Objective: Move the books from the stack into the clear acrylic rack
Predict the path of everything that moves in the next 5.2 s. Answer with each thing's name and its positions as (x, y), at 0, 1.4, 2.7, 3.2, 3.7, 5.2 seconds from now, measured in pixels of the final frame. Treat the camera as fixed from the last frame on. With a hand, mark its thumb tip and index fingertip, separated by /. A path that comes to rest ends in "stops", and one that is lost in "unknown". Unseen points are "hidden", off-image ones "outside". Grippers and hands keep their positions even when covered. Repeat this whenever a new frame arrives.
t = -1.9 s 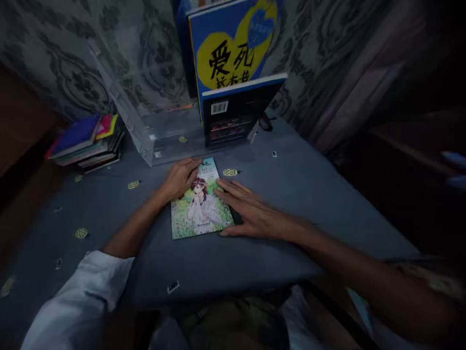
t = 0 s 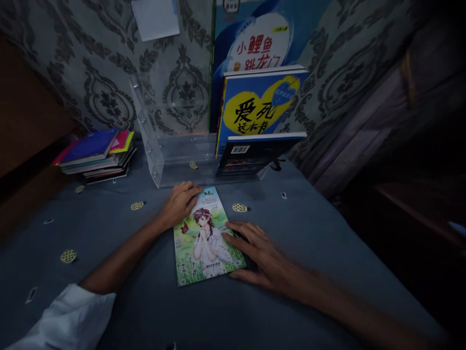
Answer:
green paperback with illustrated girl cover: (206, 235) (205, 224) (205, 232) (205, 232) (211, 219) (221, 237)
left hand: (198, 195)/(204, 192) (234, 280)/(248, 263) (196, 218)/(183, 198) (180, 203)/(175, 189) (195, 200)/(194, 189) (193, 259)/(221, 243)
right hand: (232, 273)/(219, 237) (235, 272)/(232, 217) (205, 219)/(204, 192) (210, 253)/(210, 207) (233, 218)/(219, 208) (222, 234)/(211, 211)

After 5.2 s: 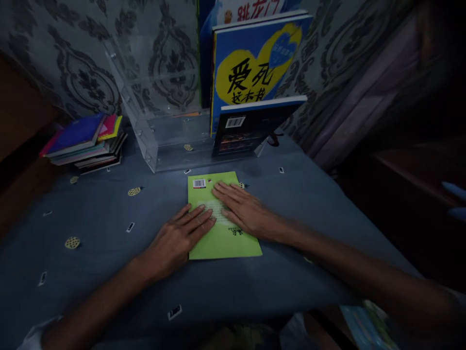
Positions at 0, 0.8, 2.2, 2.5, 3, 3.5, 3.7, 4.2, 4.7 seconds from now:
left hand: (193, 236)/(220, 219) (217, 199)/(223, 178) (231, 191)/(236, 176) (232, 190)/(237, 175) (231, 189)/(235, 175) (229, 188)/(234, 174) (222, 183)/(232, 176) (217, 183)/(219, 170) (226, 225)/(224, 189)
right hand: (221, 211)/(208, 191) (242, 262)/(222, 244) (245, 266)/(226, 262) (244, 265)/(226, 261) (247, 261)/(227, 259) (238, 251)/(223, 245) (225, 222)/(210, 215) (227, 193)/(216, 179) (228, 193)/(217, 180)

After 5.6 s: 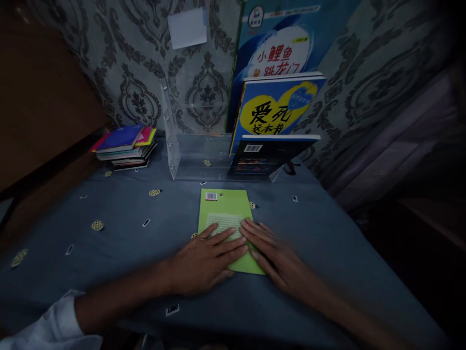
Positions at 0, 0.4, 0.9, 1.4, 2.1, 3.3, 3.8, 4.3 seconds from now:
green paperback with illustrated girl cover: (228, 227) (228, 227) (228, 227) (228, 227) (239, 292) (291, 146) (276, 134) (264, 147)
left hand: (235, 276)/(249, 249) (235, 276)/(245, 248) (229, 274)/(235, 231) (214, 214)/(214, 193) (217, 264)/(223, 230) (246, 156)/(251, 144) (243, 148)/(245, 135) (240, 156)/(236, 147)
right hand: (254, 252)/(239, 227) (250, 269)/(245, 232) (250, 271)/(242, 235) (251, 270)/(243, 236) (278, 333)/(251, 309) (302, 155)/(302, 166) (290, 145)/(293, 153) (284, 152)/(287, 154)

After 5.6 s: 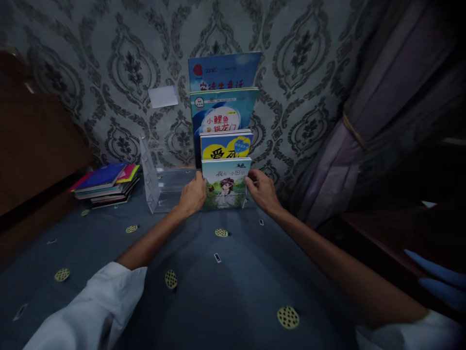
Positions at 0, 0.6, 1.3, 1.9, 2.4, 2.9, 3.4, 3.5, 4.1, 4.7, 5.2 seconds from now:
thin blue book with white circle: (103, 175) (103, 175) (103, 175) (106, 175) (101, 180) (133, 240) (178, 265) (180, 263) (182, 269) stops
left hand: (205, 180)/(205, 181) (205, 185)/(204, 184) (122, 187)/(120, 181) (114, 187)/(111, 177) (105, 193)/(110, 192) (150, 259)/(151, 265) (210, 314)/(209, 283) (216, 327)/(207, 286) (171, 243)/(173, 231) (189, 276)/(200, 248) (192, 322)/(210, 293)
right hand: (246, 177)/(243, 177) (247, 184)/(242, 181) (236, 215)/(240, 208) (221, 226)/(219, 226) (221, 228)/(222, 231) (217, 232)/(215, 233) (198, 253)/(191, 251) (193, 255)/(183, 248) (192, 244)/(186, 230) (197, 236)/(188, 229) (192, 245)/(188, 229)

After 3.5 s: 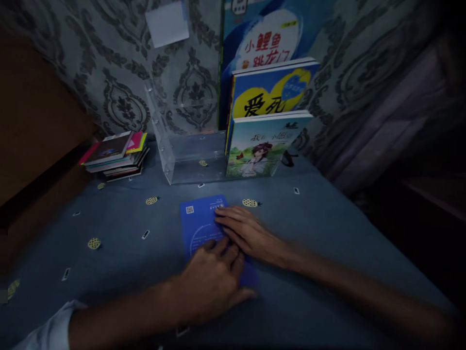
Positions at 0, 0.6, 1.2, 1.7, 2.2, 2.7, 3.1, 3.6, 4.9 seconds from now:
left hand: (259, 298)/(241, 257) (196, 216)/(196, 204) (220, 248)/(229, 221) (232, 292)/(246, 265) (183, 251)/(191, 230) (186, 315)/(204, 297) (205, 283)/(215, 261) (226, 244)/(225, 229) (238, 264)/(261, 252)
right hand: (225, 229)/(211, 221) (219, 217)/(210, 202) (225, 208)/(212, 201) (220, 217)/(212, 202) (219, 219)/(210, 202) (220, 219)/(213, 202) (230, 208)/(223, 194) (233, 206)/(228, 200) (235, 211)/(227, 197)

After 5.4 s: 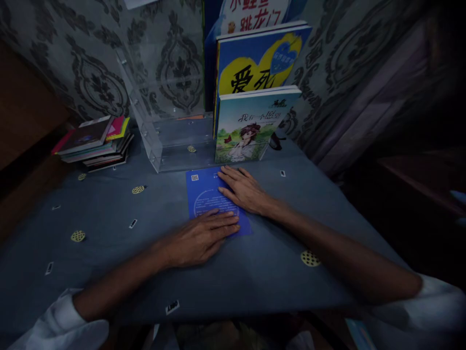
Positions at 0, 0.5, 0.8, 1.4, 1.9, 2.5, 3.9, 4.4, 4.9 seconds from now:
thin blue book with white circle: (216, 202) (215, 203) (216, 204) (219, 204) (219, 201) (211, 218) (214, 233) (243, 204) (251, 177)
left hand: (224, 240)/(243, 229) (204, 195)/(205, 179) (200, 184)/(199, 171) (208, 215)/(199, 209) (226, 183)/(226, 176) (208, 203)/(209, 196) (223, 201)/(222, 204) (149, 113)/(177, 132) (227, 187)/(237, 186)
right hand: (219, 188)/(215, 174) (232, 234)/(225, 205) (233, 234)/(225, 207) (254, 208)/(243, 198) (214, 249)/(208, 248) (238, 254)/(229, 248) (237, 203)/(232, 178) (274, 181)/(269, 187) (281, 178)/(275, 176)

